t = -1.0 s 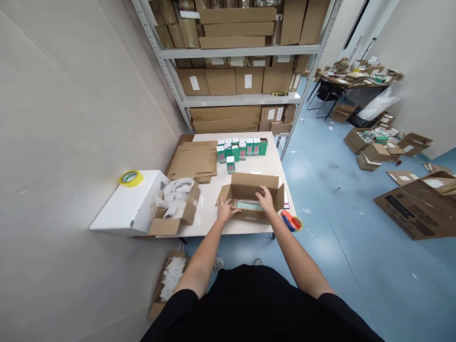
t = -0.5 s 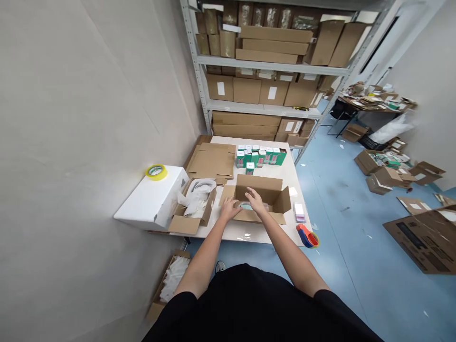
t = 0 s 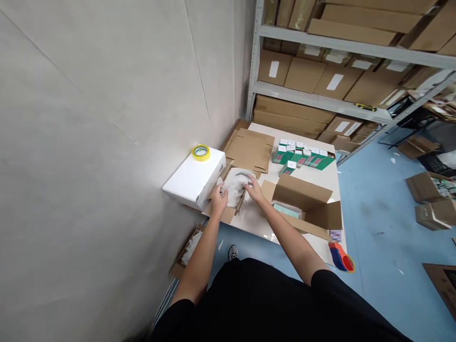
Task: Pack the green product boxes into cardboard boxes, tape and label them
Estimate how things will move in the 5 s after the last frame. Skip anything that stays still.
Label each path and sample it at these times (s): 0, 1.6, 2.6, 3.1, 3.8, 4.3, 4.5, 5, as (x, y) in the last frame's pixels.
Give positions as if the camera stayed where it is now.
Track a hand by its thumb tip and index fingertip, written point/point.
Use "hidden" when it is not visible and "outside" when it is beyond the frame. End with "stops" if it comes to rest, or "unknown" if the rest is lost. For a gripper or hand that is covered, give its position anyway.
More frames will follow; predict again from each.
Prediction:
white packing sheet: (237, 182) (263, 182) (316, 204) (316, 204) (316, 204) (316, 204) hidden hidden
left hand: (226, 190)/(224, 183) (253, 180)/(248, 173) (267, 192)/(260, 181) (282, 228)/(279, 208) (275, 201)/(270, 185) (300, 189)/(302, 175) (301, 200)/(295, 195) (298, 216)/(291, 200)
right hand: (243, 183)/(245, 174) (278, 182)/(277, 180) (331, 213)/(337, 202) (328, 223)/(324, 215) (320, 217)/(326, 217) (318, 217)/(330, 214) (319, 217)/(329, 214) (334, 228)/(344, 221)

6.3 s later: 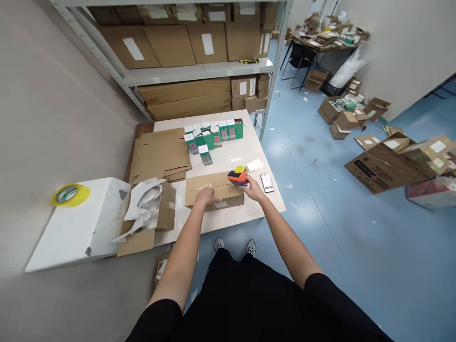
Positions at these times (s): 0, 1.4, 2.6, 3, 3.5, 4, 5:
brown cardboard shipping box: (216, 192) (208, 195) (208, 195) (209, 194) (210, 193) (217, 192) (231, 188)
orange and blue tape dispenser: (239, 177) hidden (211, 185) (209, 181) (231, 179) (258, 178) (269, 182)
left hand: (222, 202)/(215, 192) (193, 177)/(195, 178) (187, 198)/(184, 188) (190, 203)/(195, 183) (190, 204)/(195, 187) unknown

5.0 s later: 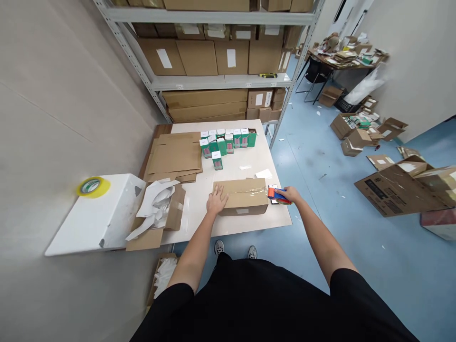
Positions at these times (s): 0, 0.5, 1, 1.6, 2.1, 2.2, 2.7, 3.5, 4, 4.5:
brown cardboard shipping box: (241, 197) (214, 196) (211, 199) (208, 203) (233, 203) (238, 202) (240, 200) (235, 197) (214, 197) (214, 199)
orange and blue tape dispenser: (279, 195) (226, 185) (202, 187) (203, 189) (224, 193) (228, 191) (235, 189) (275, 195) (221, 187) (209, 188)
left hand: (226, 195)/(221, 186) (194, 188)/(196, 185) unknown
right hand: (274, 190)/(283, 196) (220, 179)/(234, 182) (196, 181)/(210, 180) (197, 183)/(210, 180) (219, 188)/(228, 182) (224, 187)/(234, 182) (231, 186)/(242, 185) (273, 193)/(284, 195) (220, 184)/(231, 189) (207, 186)/(218, 188)

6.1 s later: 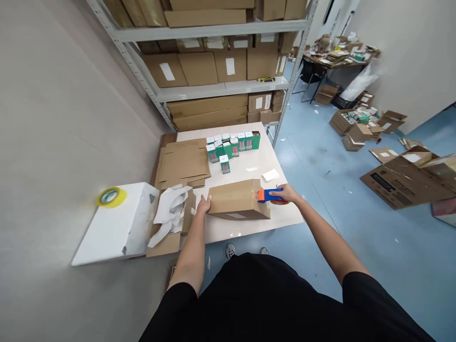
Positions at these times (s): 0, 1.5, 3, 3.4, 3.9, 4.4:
orange and blue tape dispenser: (271, 196) (275, 186) (281, 212) stops
right hand: (269, 193)/(280, 195) (270, 185)/(280, 184) (272, 194)/(269, 189) (250, 189)/(258, 184) (265, 185)/(262, 189) (251, 198)/(255, 192)

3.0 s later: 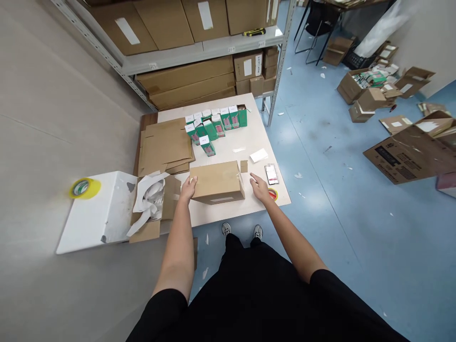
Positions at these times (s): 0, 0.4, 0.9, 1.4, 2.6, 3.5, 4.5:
white shipping label: hidden hidden hidden hidden (257, 154) (250, 161) (236, 152)
left hand: (196, 177)/(196, 176) (197, 177)/(197, 174) (203, 194)/(185, 178) (203, 191)/(201, 181) (253, 157)/(249, 156) (254, 152)/(253, 154) (233, 142)/(232, 144)
right hand: (251, 179)/(249, 174) (226, 176)/(238, 169) (242, 171)/(242, 174) (231, 184)/(236, 177) (259, 163)/(255, 158) (266, 155)/(260, 145) (259, 145)/(254, 140)

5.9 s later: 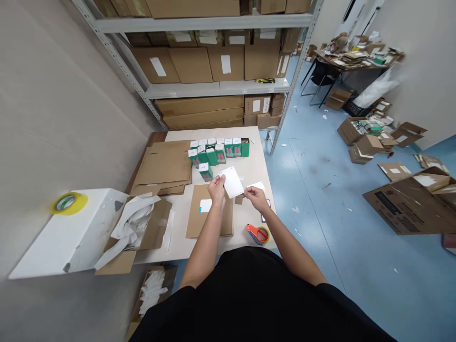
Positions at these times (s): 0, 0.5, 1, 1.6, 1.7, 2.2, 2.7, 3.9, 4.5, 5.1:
white shipping label: (232, 182) (230, 190) (186, 210) (93, 266) (83, 285) (85, 287) (47, 321) outside outside (113, 254)
left hand: (224, 174)/(223, 175) (232, 190)/(233, 190) (179, 209)/(188, 203) (88, 278)/(98, 260) (74, 288)/(88, 271) (70, 299)/(94, 283) (47, 341)/(68, 316) outside outside (99, 283)/(103, 281)
right hand: (243, 193)/(244, 194) (233, 192)/(233, 195) (189, 209)/(192, 211) (95, 273)/(105, 270) (83, 286)/(92, 283) (84, 289)/(97, 284) (50, 330)/(67, 321) outside/(98, 337) outside (126, 265)/(129, 263)

